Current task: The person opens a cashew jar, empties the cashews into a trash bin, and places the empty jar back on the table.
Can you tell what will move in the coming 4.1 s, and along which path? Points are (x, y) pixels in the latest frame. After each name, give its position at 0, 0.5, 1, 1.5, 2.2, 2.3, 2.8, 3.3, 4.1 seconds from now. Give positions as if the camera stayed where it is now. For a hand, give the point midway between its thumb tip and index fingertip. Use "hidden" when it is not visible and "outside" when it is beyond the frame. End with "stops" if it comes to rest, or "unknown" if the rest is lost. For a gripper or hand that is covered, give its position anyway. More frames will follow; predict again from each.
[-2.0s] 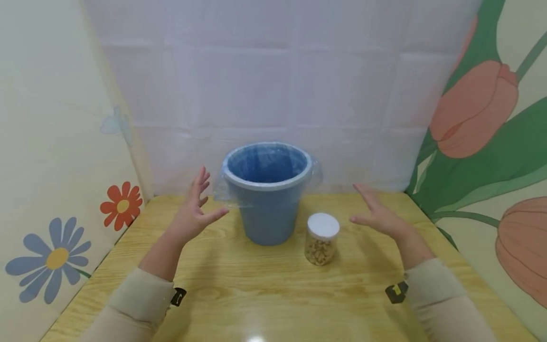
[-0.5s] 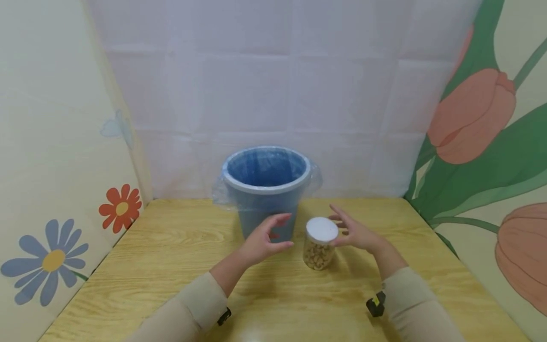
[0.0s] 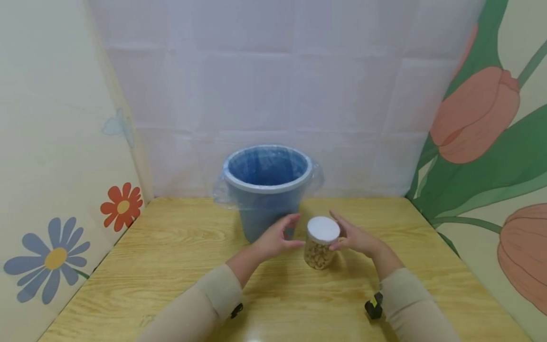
clear plastic cashew jar: (320, 251) (320, 251) (319, 252) (317, 253) (314, 248) (313, 247) stops
white round jar lid: (323, 229) (324, 229) (322, 230) (319, 230) (317, 225) (316, 224) (311, 222) stops
left hand: (294, 228) (299, 228) (303, 231) (305, 233) (302, 227) (301, 225) (296, 223) (293, 222) (294, 219)
right hand: (321, 227) (315, 237) (314, 241) (312, 241) (309, 236) (308, 235) (303, 235) stops

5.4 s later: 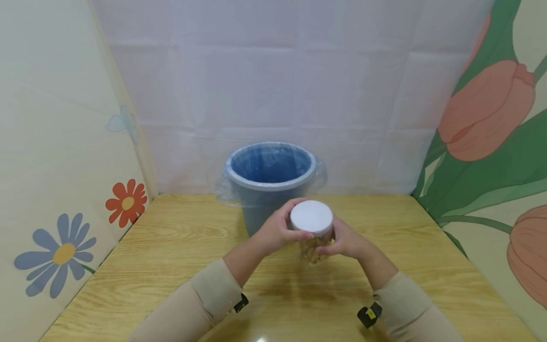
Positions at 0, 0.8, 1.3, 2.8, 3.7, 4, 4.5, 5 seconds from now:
right hand: (304, 231) (305, 225) (304, 231) (307, 222) (306, 230) (306, 227) (305, 221) (307, 219)

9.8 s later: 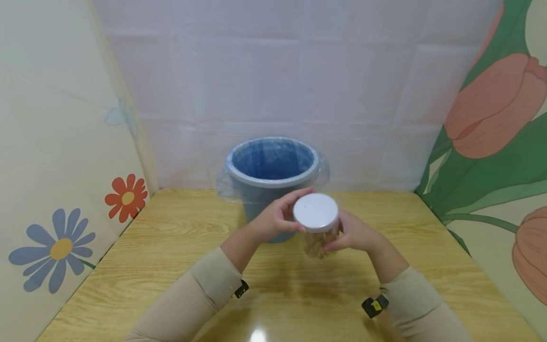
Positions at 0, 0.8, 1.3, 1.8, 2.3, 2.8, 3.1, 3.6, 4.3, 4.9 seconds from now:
clear plastic cashew jar: (318, 237) (319, 228) (320, 227) (319, 233) (318, 237) (318, 231) (319, 227) (319, 224) (319, 234) (318, 235)
white round jar lid: (315, 211) (316, 201) (318, 201) (319, 205) (316, 208) (315, 204) (316, 199) (317, 196) (317, 205) (315, 207)
right hand: (310, 228) (308, 217) (309, 217) (312, 222) (310, 227) (309, 222) (308, 218) (308, 214) (310, 223) (309, 225)

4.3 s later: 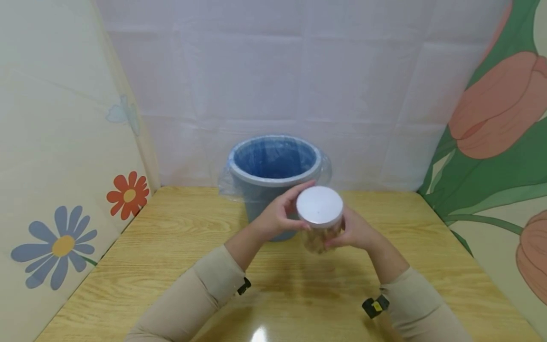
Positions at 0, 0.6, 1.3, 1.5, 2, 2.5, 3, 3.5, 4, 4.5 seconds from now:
clear plastic cashew jar: (320, 234) (320, 235) (319, 230) (318, 228) (319, 227) (325, 223) (334, 214) (339, 210) stops
white round jar lid: (320, 205) (317, 207) (315, 202) (315, 201) (312, 197) (306, 201) (301, 213) (301, 224) (304, 240) (301, 247)
left hand: (303, 202) (306, 205) (304, 202) (303, 201) (301, 197) (294, 200) (290, 212) (289, 224) (292, 238) (291, 246)
right hand: (312, 223) (311, 224) (308, 220) (307, 218) (307, 217) (313, 216) (322, 213) (330, 210) stops

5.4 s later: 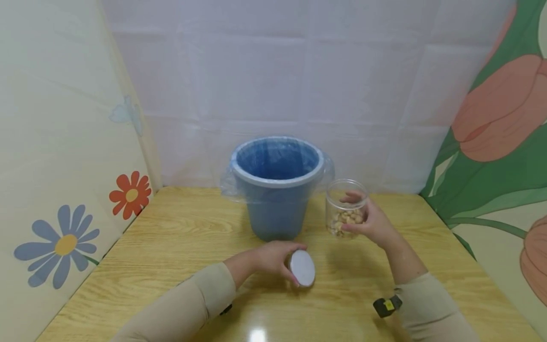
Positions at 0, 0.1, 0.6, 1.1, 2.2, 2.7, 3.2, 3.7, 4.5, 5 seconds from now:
left hand: (293, 265) (292, 264) (287, 262) (286, 263) (290, 249) (295, 231) (265, 185) (238, 162) (224, 156) (222, 158)

